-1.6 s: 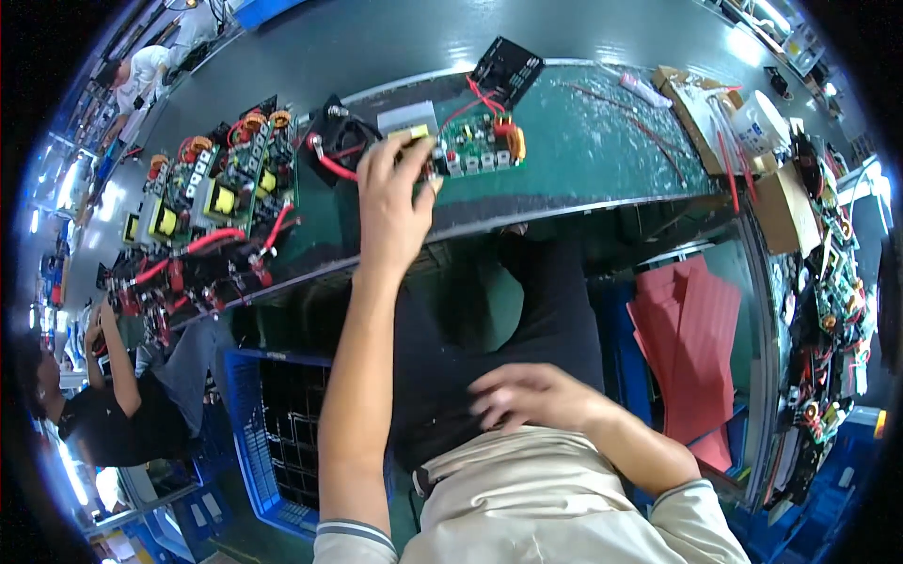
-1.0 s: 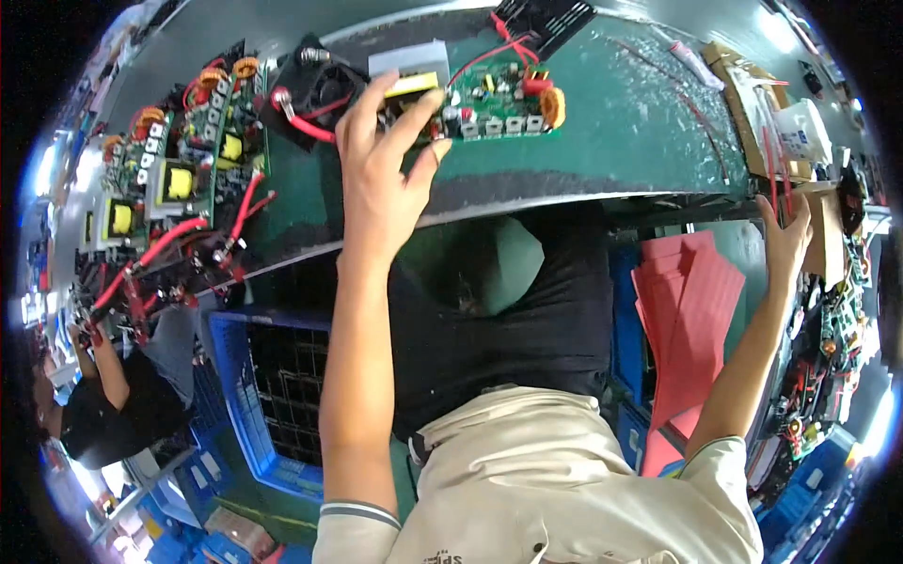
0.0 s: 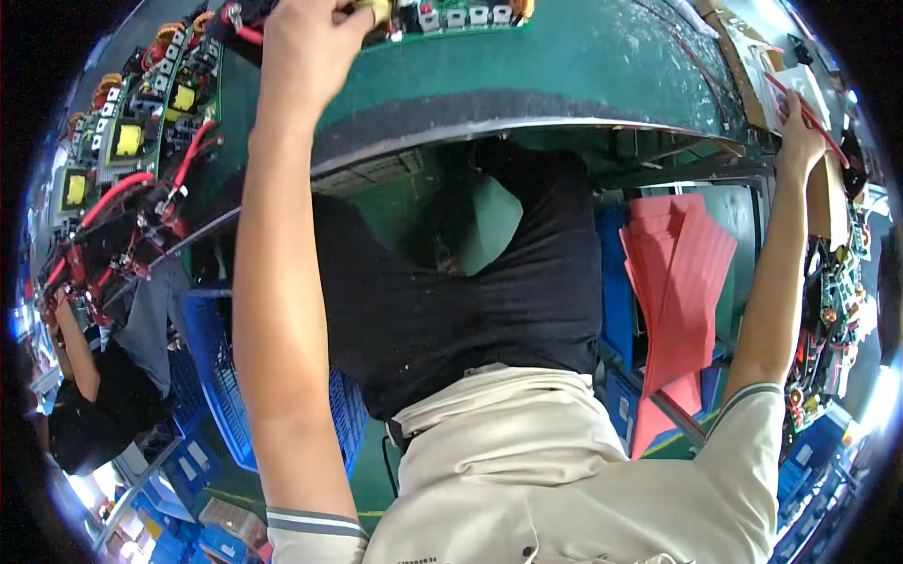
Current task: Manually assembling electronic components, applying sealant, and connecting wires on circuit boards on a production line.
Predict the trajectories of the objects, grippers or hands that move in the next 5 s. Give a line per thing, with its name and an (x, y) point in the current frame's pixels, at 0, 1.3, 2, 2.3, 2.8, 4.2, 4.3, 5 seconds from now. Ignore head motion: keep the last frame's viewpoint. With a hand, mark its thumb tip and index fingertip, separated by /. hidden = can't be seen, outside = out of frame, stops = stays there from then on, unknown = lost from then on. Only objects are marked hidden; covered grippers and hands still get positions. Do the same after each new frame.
green circuit board with fan and black end panels: (412, 14) (411, 12) outside outside outside outside (370, 1) (359, 11)
long red-handled brush: (804, 114) (799, 130) (838, 118) (747, 67) (718, 41) (689, 19) (675, 20) outside
left hand: (390, 3)/outside (349, 95)/(344, 64) (394, 76)/(382, 35) (418, 81)/(397, 6) (426, 79)/outside stops
right hand: (790, 91)/(786, 94) (773, 109)/(774, 101) (815, 111)/(813, 101) (670, 54)/(662, 35) (620, 38)/(603, 16) (566, 21)/outside (557, 21)/outside (536, 6)/outside

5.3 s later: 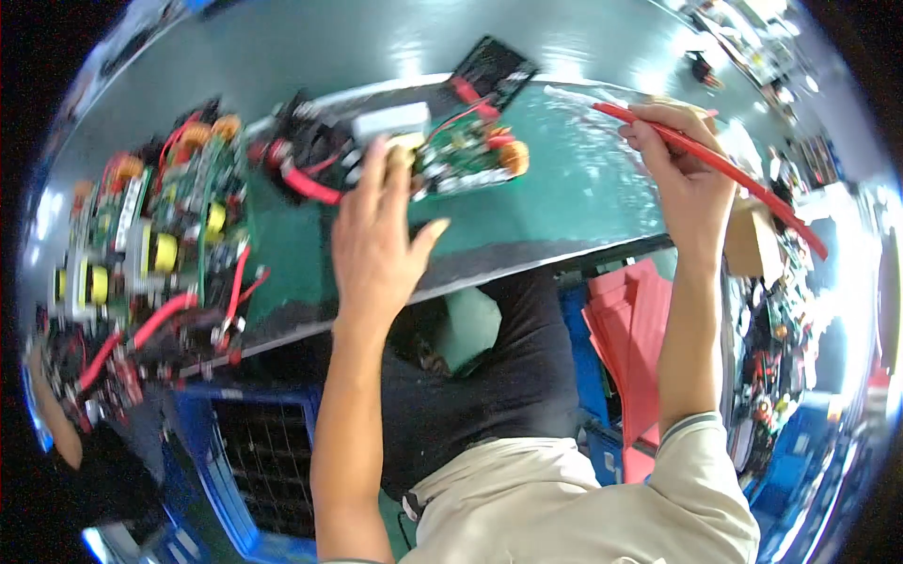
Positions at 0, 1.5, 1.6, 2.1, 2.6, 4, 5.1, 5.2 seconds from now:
green circuit board with fan and black end panels: (419, 154) outside (226, 7) stops
long red-handled brush: (710, 157) (684, 188) stops
green circuit board with fan and black end panels: (703, 69) (703, 69) (703, 69) (703, 69) (685, 30) (460, 201) (447, 215) (452, 207)
left hand: (430, 223)/(399, 152) (338, 60)/(334, 23) (374, 43)/(368, 3) (665, 41)/(619, 14) outside (400, 92)/(368, 52) (367, 175)/(370, 137) (409, 168)/(412, 147)
right hand: (637, 126)/(635, 109) (577, 205)/(587, 181) (579, 213)/(594, 186) (578, 228)/(579, 205) (566, 249)/(558, 225) (456, 344)/(454, 297) (498, 236)/(478, 228) (499, 150)/(493, 143)

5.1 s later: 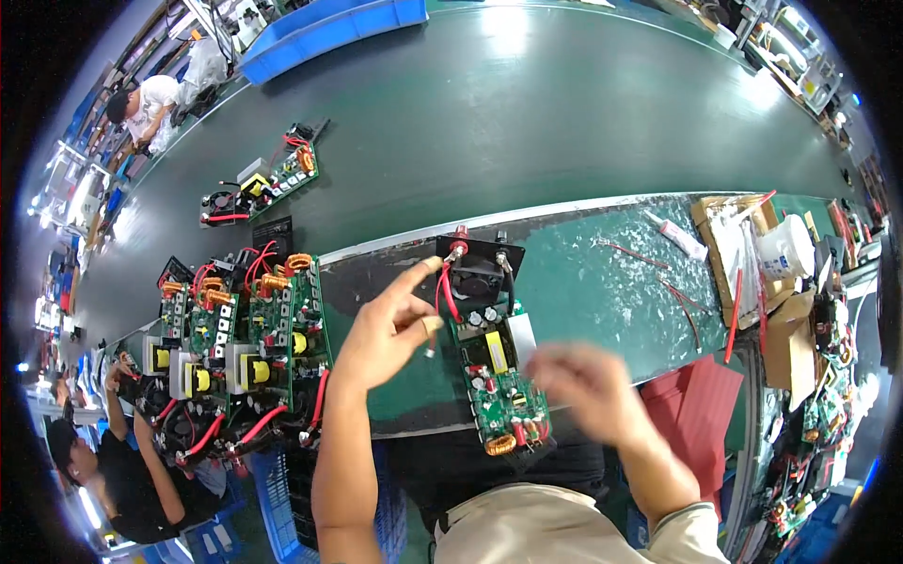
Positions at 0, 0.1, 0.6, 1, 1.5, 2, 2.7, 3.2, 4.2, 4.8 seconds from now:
left hand: (435, 314)/(440, 276) (469, 316)/(474, 293) (483, 295)/(480, 285) (479, 302)/(478, 289) (492, 302)/(486, 291) (487, 310)/(481, 285) (473, 273)/(479, 228) (353, 326)/(358, 299) (302, 332)/(295, 304) (612, 528)/(637, 524)
right hand: (531, 390)/(520, 376) (554, 293)/(551, 281) (524, 299)/(516, 288) (515, 308)/(514, 293) (516, 304)/(514, 292) (517, 305)/(509, 299) (526, 294)/(511, 286) (529, 300)/(520, 291) (525, 299)/(517, 294) (529, 297)/(525, 291)

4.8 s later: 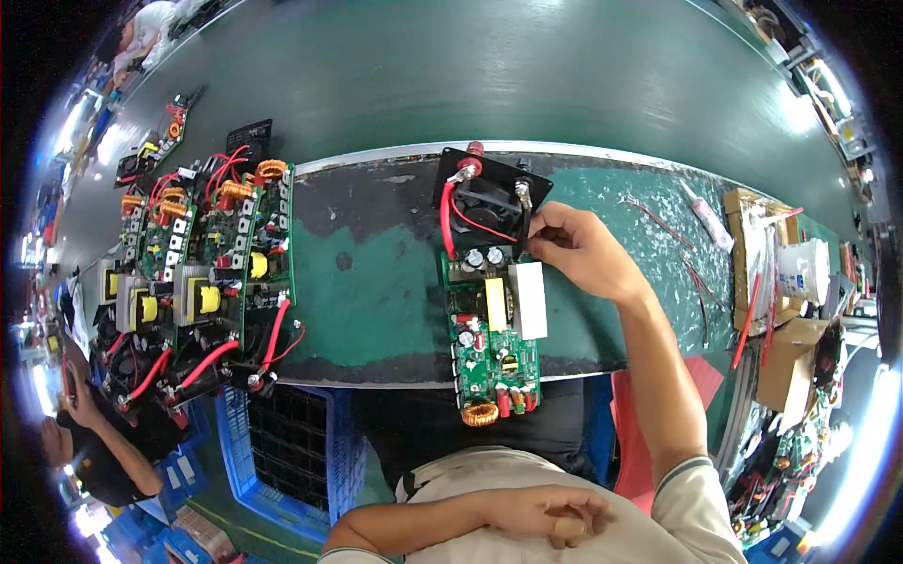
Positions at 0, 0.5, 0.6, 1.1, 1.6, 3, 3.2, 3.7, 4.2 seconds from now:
green circuit board with fan and black end panels: (497, 307) (510, 298) (514, 298) (519, 295) (498, 300) (498, 300) (495, 300) (502, 307) (507, 304)
left hand: (584, 526)/(607, 520) (571, 552)/(617, 519) (564, 553)/(607, 522) (206, 480)/(192, 474) (179, 301)/(191, 244) (302, 120)/(317, 103) (432, 243)/(445, 216) (456, 248)/(467, 227) (472, 236)/(461, 201)
right hand: (529, 248)/(526, 241) (545, 246)/(537, 238) (545, 247)/(539, 240) (549, 243)/(538, 230) (567, 282)/(574, 234) (401, 489)/(395, 465) (480, 430)/(470, 407) (538, 242)/(539, 225) (527, 231)/(540, 232)

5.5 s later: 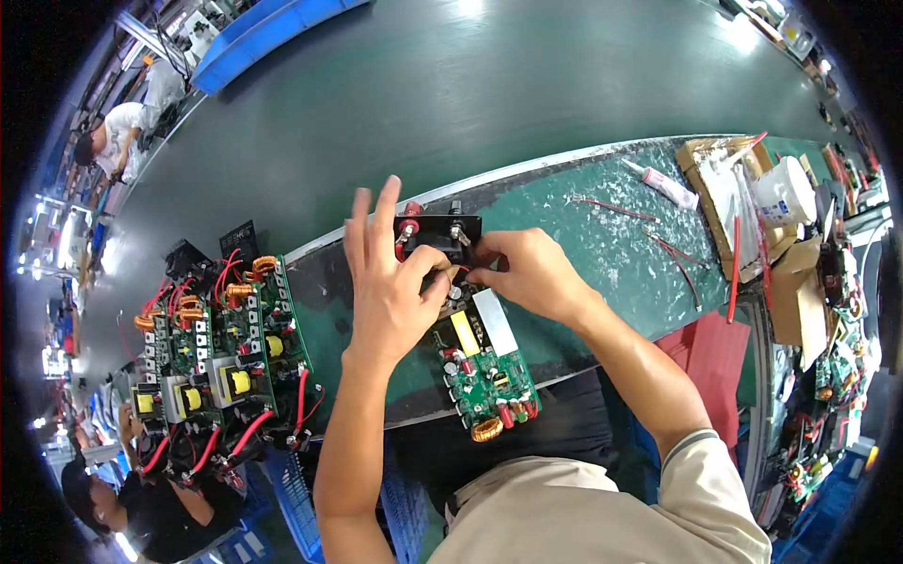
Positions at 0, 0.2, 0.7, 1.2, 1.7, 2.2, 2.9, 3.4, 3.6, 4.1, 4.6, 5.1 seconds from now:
green circuit board with fan and black end panels: (476, 336) (478, 333) (478, 334) (474, 335) (481, 328) (486, 326) (495, 328) (498, 335) (498, 335) (498, 335) (498, 335) (486, 331)
white and pink sealant tube: (667, 186) (667, 186) (667, 186) (667, 186) (667, 186) (667, 186) (667, 186) (667, 186) (660, 178) (550, 229) (607, 241) (558, 293)
left hand: (435, 269)/(433, 260) (447, 288)/(448, 278) (443, 310)/(450, 293) (442, 286)/(450, 271) (446, 303)/(447, 263) (446, 307)/(450, 267) (445, 290)/(439, 251) (424, 263)/(416, 220) (406, 265)/(384, 222) (499, 223)/(442, 168) (460, 233)/(436, 187) (450, 272)/(436, 214)
right hand: (478, 273)/(482, 257) (488, 274)/(472, 260) (486, 276)/(473, 279) (488, 276)/(475, 273) (486, 276)/(484, 267) (487, 279)/(478, 269) (481, 274)/(475, 257) (513, 241)/(519, 208) (660, 177)/(664, 141) (534, 254)/(556, 176) (621, 223)/(578, 214) (551, 285)/(536, 277)

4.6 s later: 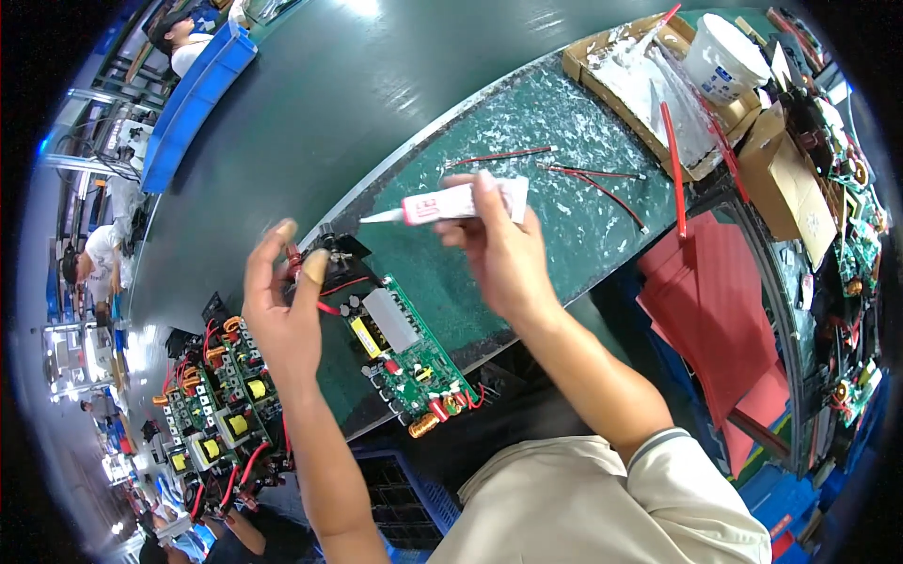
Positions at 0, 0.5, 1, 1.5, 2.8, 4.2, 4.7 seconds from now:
white and pink sealant tube: (459, 203) (438, 274) (437, 273) (436, 273) (538, 124) stops
thin red and black wire with connector: (499, 155) (499, 155) (499, 155) (499, 155) (499, 155) (475, 289) (447, 320)
left hand: (321, 255)/(291, 225) (355, 284)/(317, 241) (354, 282)/(319, 240) (353, 279)/(321, 240) (548, 495)/(558, 462) (415, 363)/(409, 333) (398, 376)/(392, 350)
right hand: (485, 174)/(445, 183) (445, 264)/(434, 261) (445, 265)/(433, 264) (444, 265)/(433, 263) (540, 382)/(537, 360) (472, 296)/(467, 291) (437, 340)/(429, 326)

